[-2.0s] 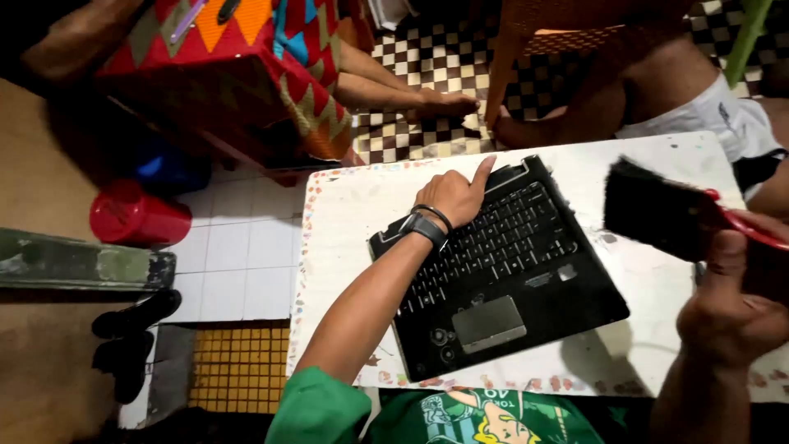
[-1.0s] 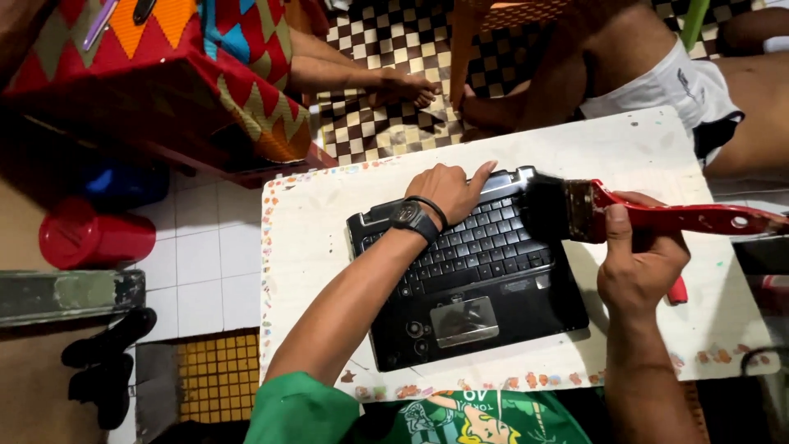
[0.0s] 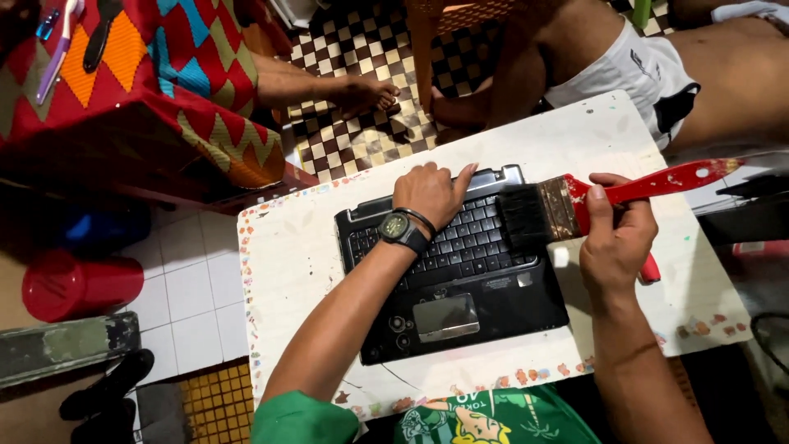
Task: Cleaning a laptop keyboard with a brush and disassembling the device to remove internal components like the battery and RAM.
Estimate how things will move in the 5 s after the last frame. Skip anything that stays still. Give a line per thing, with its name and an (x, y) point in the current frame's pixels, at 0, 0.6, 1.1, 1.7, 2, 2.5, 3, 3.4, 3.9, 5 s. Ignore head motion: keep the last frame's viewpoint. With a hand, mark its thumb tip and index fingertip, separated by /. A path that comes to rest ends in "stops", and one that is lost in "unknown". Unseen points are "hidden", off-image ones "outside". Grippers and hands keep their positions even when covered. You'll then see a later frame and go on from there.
red-handled paintbrush: (592, 202) (578, 213) (556, 216) (475, 232) (453, 230) (432, 201) (336, 229) (372, 270) (431, 192) (478, 223)
left hand: (475, 168)/(440, 192) (465, 183)/(439, 186) (350, 251)/(333, 239) (351, 267)/(339, 256) (355, 269)/(340, 257) (359, 274)/(337, 260) (341, 273)/(339, 259) (333, 272)/(339, 259) (336, 272)/(342, 258) (345, 272)/(341, 258)
right hand: (596, 188)/(595, 180) (557, 209)/(568, 188) (526, 225)/(541, 195) (473, 257)/(472, 250) (445, 256)/(446, 250) (429, 220)/(436, 215) (337, 261)/(347, 252) (362, 311)/(368, 307) (415, 218)/(429, 221) (455, 245)/(453, 225)

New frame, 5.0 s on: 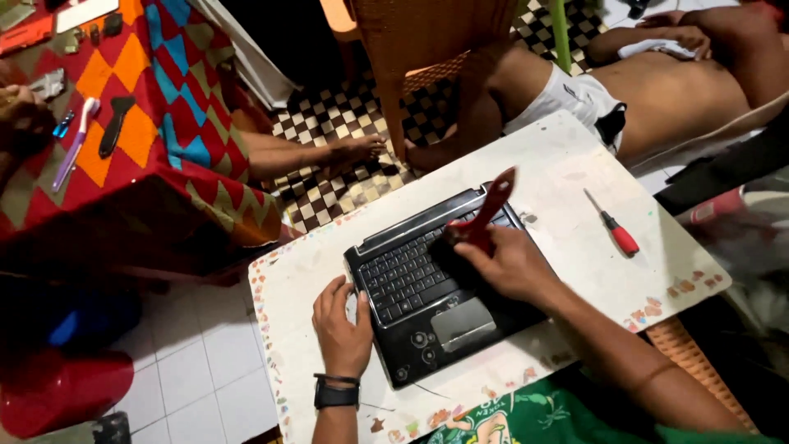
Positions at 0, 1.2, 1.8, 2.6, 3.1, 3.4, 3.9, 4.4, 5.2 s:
red-handled paintbrush: (476, 226) (445, 261) (434, 275) (474, 205) (415, 234) (498, 185) (378, 258) (379, 248) (378, 249)
right hand: (460, 247)/(454, 233) (445, 284)/(445, 282) (447, 287)/(434, 288) (501, 224)/(474, 206) (414, 254)/(411, 247) (509, 205)/(506, 199) (387, 269)/(384, 269) (415, 260)/(389, 251) (380, 281)/(378, 259)

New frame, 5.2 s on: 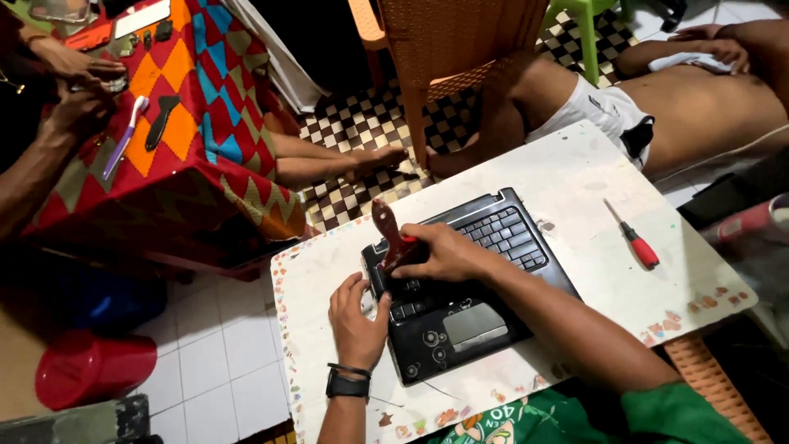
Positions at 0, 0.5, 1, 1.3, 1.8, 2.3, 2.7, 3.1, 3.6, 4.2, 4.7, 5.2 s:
red-handled paintbrush: (396, 247) (498, 195) (398, 236) (492, 182) (427, 235) (416, 279) (498, 209) (450, 259) (441, 328) (462, 277) (460, 309) (437, 336)
right hand: (396, 277)/(395, 257) (497, 216)/(494, 204) (412, 253)/(397, 247) (525, 197)/(497, 191) (435, 251)/(413, 243) (431, 289)/(422, 288) (517, 233)/(496, 210) (460, 268)/(452, 259) (449, 339)/(452, 332) (487, 305)/(475, 288) (486, 348)/(486, 334) (441, 341)/(426, 323)

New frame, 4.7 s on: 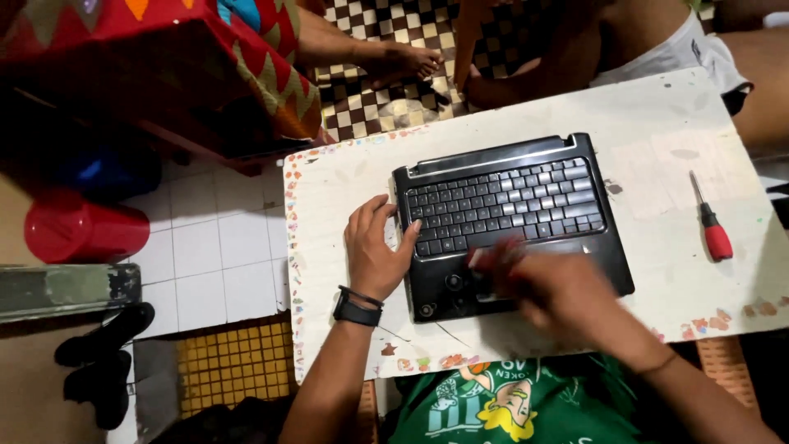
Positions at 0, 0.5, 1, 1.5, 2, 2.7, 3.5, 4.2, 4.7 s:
red-handled paintbrush: (496, 263) (467, 288) (491, 195) (446, 225) (413, 158) (444, 210) (648, 138) (690, 155) (697, 152)
left hand: (416, 223)/(396, 212) (417, 225)/(395, 211) (401, 219)/(397, 211) (398, 221)/(396, 211) (398, 221)/(396, 212) (391, 229)/(397, 213) (320, 220)/(284, 224) (310, 224)/(299, 247) (311, 223)/(288, 239)
right hand: (515, 310)/(519, 295) (471, 295)/(457, 272) (497, 217)/(500, 216) (433, 261)/(415, 235) (400, 189)/(401, 143) (428, 253)/(434, 224) (624, 161)/(623, 109) (647, 158)/(666, 122) (660, 152)/(681, 116)

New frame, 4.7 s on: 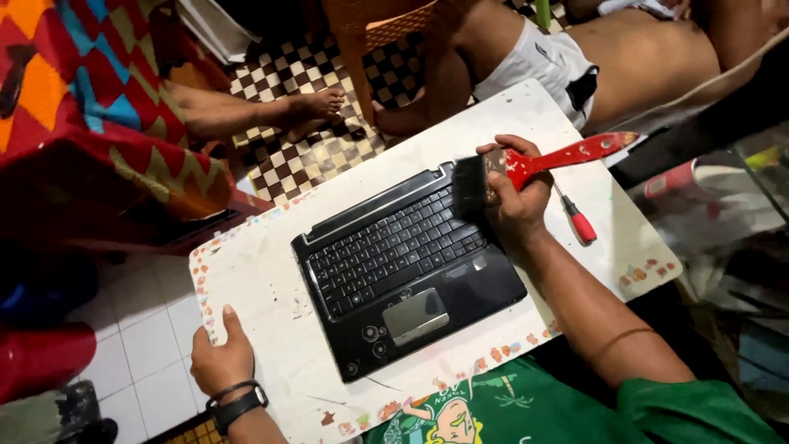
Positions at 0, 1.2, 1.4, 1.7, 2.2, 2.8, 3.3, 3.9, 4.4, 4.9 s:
red-handled paintbrush: (518, 170) (427, 152) (415, 174) (379, 238) (331, 236) (294, 176) (273, 187) (274, 187) (270, 204) (271, 200)
left hand: (226, 309)/(211, 329) (229, 308)/(214, 326) (221, 280)/(190, 297) (206, 212)/(186, 227) (271, 214)/(252, 213) (271, 213)/(261, 221) (271, 213)/(258, 217) stops
right hand: (490, 177)/(498, 143) (425, 148)/(402, 125) (411, 187)/(390, 152) (375, 255)/(371, 251) (331, 247)/(310, 225) (280, 197)/(287, 194) (278, 213)/(265, 189) (279, 213)/(267, 200) (281, 228)/(274, 223) (280, 223)/(277, 214)

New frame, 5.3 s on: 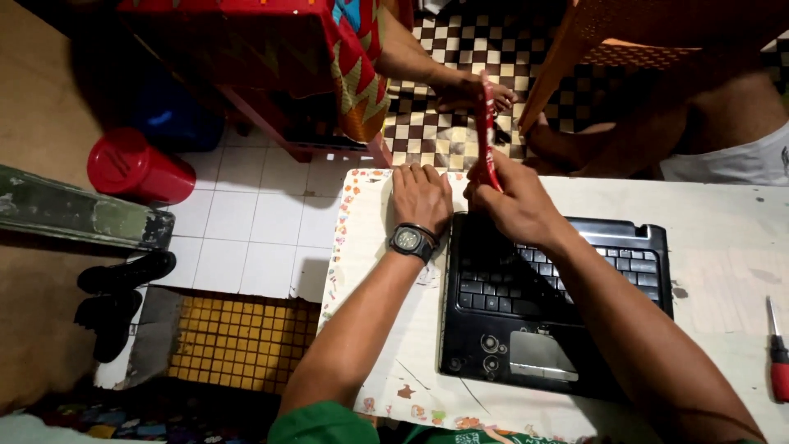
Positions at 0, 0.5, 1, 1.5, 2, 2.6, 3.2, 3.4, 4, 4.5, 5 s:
red-handled paintbrush: (485, 166) (590, 157) (696, 183) (677, 179) (694, 193) (692, 193) (692, 191) (714, 192) (718, 198) (650, 227) (626, 232)
right hand: (474, 195)/(470, 186) (565, 178)/(564, 161) (665, 201)/(668, 184) (652, 209)/(667, 165) (656, 209)/(678, 192) (659, 207)/(678, 176) (662, 200)/(672, 175) (678, 198)/(688, 180) (684, 199)/(688, 178) (644, 213)/(624, 206) (625, 222)/(610, 210)

